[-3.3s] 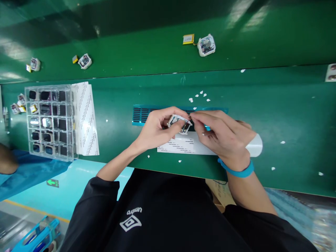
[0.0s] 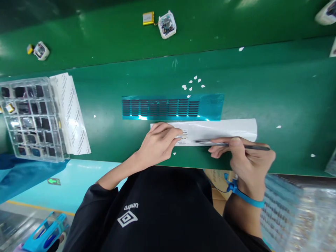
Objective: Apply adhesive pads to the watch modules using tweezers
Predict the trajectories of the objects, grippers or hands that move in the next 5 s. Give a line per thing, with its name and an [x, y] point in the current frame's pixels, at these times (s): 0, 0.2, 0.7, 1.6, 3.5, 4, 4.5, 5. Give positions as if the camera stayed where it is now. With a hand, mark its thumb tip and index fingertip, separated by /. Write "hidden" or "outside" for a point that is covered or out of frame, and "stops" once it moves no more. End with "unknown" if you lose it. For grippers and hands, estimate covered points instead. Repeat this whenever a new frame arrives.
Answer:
white watch module with yellow battery: [177, 138] [178, 138] [178, 137] [188, 134] [187, 134] [189, 118] [190, 117] [158, 85]
metal tweezers: [231, 145] [225, 145] [228, 145] [255, 135] [248, 143] [232, 106] [227, 111] [260, 110]
left hand: [177, 137]/[181, 135] [178, 136]/[182, 135] [179, 135]/[182, 134] [194, 147]/[201, 125] [190, 136]/[196, 127] [186, 117]/[196, 108] [185, 115]/[192, 115] [159, 85]/[169, 81]
right hand: [220, 138]/[212, 140] [216, 139]/[207, 140] [223, 141]/[213, 143] [231, 127]/[214, 130] [221, 134]/[210, 132] [217, 105]/[208, 104] [214, 107]/[203, 107] [225, 93]/[237, 84]

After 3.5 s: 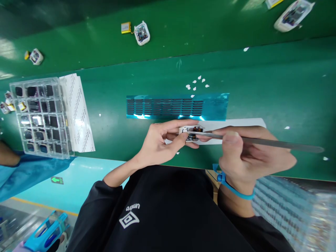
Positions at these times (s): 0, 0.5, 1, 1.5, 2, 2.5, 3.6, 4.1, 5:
white watch module with yellow battery: [191, 133] [194, 117] [194, 117] [156, 83] [125, 64] [143, 82] [145, 83] [150, 81] [91, 54]
white watch module with yellow battery: [142, 34] [142, 34] [142, 34] [142, 34] [142, 34] [142, 34] [142, 34] [142, 34] [105, 49]
metal tweezers: [255, 141] [238, 106] [233, 111] [266, 106] [252, 111] [202, 125] [185, 126] [190, 125] [203, 126]
black adhesive pad strip: hidden hidden hidden [205, 61] [208, 67] [173, 95] hidden hidden hidden
left hand: [194, 135]/[201, 126] [190, 117]/[200, 108] [189, 115]/[197, 115] [164, 84]/[174, 80] [144, 81]/[150, 78] [159, 89]/[155, 93] [163, 90]/[155, 97] [164, 90]/[157, 81] [114, 50]/[104, 42]
right hand: [226, 132]/[215, 130] [222, 105]/[213, 104] [219, 107]/[207, 107] [230, 91]/[242, 79] [232, 96]/[236, 93] [198, 115]/[186, 110] [184, 122]/[169, 114] [183, 116]/[173, 107] [195, 114]/[188, 108]

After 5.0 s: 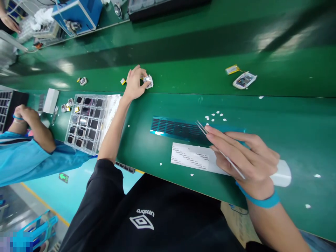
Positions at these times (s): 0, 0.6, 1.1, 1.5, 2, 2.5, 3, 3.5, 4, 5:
white watch module with yellow battery: [144, 92] [125, 83] stops
white watch module with yellow battery: [149, 82] [199, 129] [196, 129] [196, 131] [200, 131] [196, 132] [195, 135] [193, 132] [191, 133] [203, 140]
metal tweezers: [220, 150] [214, 145] [221, 149] [219, 151] [225, 163] [237, 146] [224, 151] [221, 149] [206, 151] [236, 158]
left hand: [153, 82]/[148, 77] [204, 127]/[202, 123] [201, 128]/[196, 126] [199, 131]/[196, 129] [201, 134]/[200, 131] [200, 135]/[203, 133] [199, 136]/[210, 137] [197, 135]/[197, 133] [199, 135]/[198, 135] [212, 149]/[209, 145]
right hand: [214, 140]/[210, 133] [202, 134]/[201, 132] [203, 133]/[202, 128] [204, 135]/[199, 129] [215, 139]/[204, 133] [209, 133]/[209, 129] [210, 133]/[202, 125] [215, 134]/[201, 128] [212, 138]/[196, 126] [219, 131]/[214, 136]

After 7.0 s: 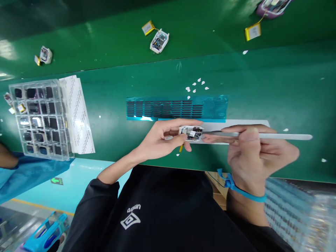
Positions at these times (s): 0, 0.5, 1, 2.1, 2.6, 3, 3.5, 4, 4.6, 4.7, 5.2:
white watch module with yellow battery: [191, 133] [190, 133] [191, 133] [195, 117] [163, 76] [159, 84] [158, 91] [160, 92] [160, 88] [158, 86] [89, 48]
metal tweezers: [255, 136] [247, 134] [246, 137] [236, 117] [276, 109] [208, 124] [188, 127] [189, 128] [195, 122] [199, 121] [205, 121]
black adhesive pad strip: hidden hidden hidden hidden [208, 68] [175, 92] hidden hidden hidden hidden hidden
left hand: [193, 136]/[203, 127] [190, 141]/[204, 126] [188, 141]/[204, 128] [190, 116]/[194, 116] [160, 81]/[167, 82] [158, 84]/[156, 91] [164, 91]/[155, 98] [166, 93]/[160, 97] [167, 92]/[163, 81] [168, 93]/[163, 83] [102, 43]/[91, 44]
right hand: [239, 128]/[222, 132] [228, 128]/[214, 133] [227, 129]/[210, 132] [217, 113]/[207, 110] [235, 96]/[246, 85] [196, 116]/[191, 110] [186, 122]/[172, 116] [185, 120]/[169, 115] [188, 117]/[178, 106] [191, 116]/[184, 106] [194, 113]/[191, 107]

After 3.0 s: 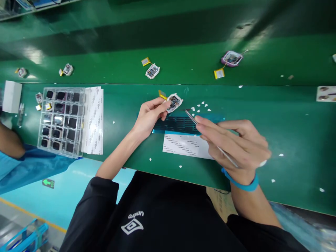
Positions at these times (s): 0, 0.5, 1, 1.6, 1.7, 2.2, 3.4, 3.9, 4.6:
white watch module with yellow battery: [174, 103] [173, 108] [174, 108] [174, 106] [173, 104] [118, 69] [110, 70] stops
white watch module with yellow battery: [152, 71] [152, 71] [152, 71] [152, 71] [152, 71] [152, 71] [189, 125] [186, 123] [185, 125]
metal tweezers: [211, 139] [194, 139] [195, 140] [201, 136] [204, 135] [208, 136] [220, 137] [211, 139] [199, 147]
left hand: [171, 102]/[168, 107] [175, 108]/[166, 112] [176, 110]/[171, 113] [177, 109]/[175, 100] [178, 110]/[174, 101] [128, 66]/[119, 65] [197, 126]/[191, 132] [195, 124]/[191, 128] [188, 127]/[190, 130]
right hand: [201, 131]/[199, 125] [192, 136]/[183, 128] [191, 134]/[181, 126] [193, 131]/[188, 121] [196, 131]/[193, 121] [199, 129]/[199, 122] [196, 127]/[196, 121] [192, 127]/[192, 121] [196, 133]/[186, 127]

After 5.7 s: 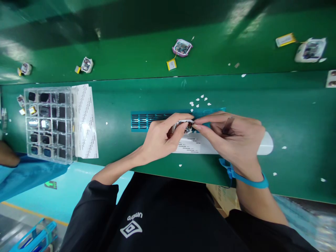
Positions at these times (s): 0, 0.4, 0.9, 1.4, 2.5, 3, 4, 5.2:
white watch module with yellow battery: [184, 127] [186, 134] [184, 131] [182, 128] [182, 133] [194, 146] [189, 140] [200, 155]
metal tweezers: [227, 127] [222, 137] [223, 134] hidden hidden [286, 160] [238, 145] [256, 147]
left hand: [187, 124]/[193, 121] [192, 131]/[198, 133] [188, 127]/[195, 128] [183, 125]/[185, 122] [190, 133]/[185, 130] [203, 150]/[200, 145] [194, 141]/[194, 140] [207, 159]/[210, 161]
right hand: [194, 124]/[195, 123] [196, 127]/[193, 126] [195, 127]/[191, 124] [199, 121]/[194, 115] [188, 127]/[188, 129] [318, 149]/[244, 151] [223, 137]/[220, 143] [258, 143]/[242, 146]

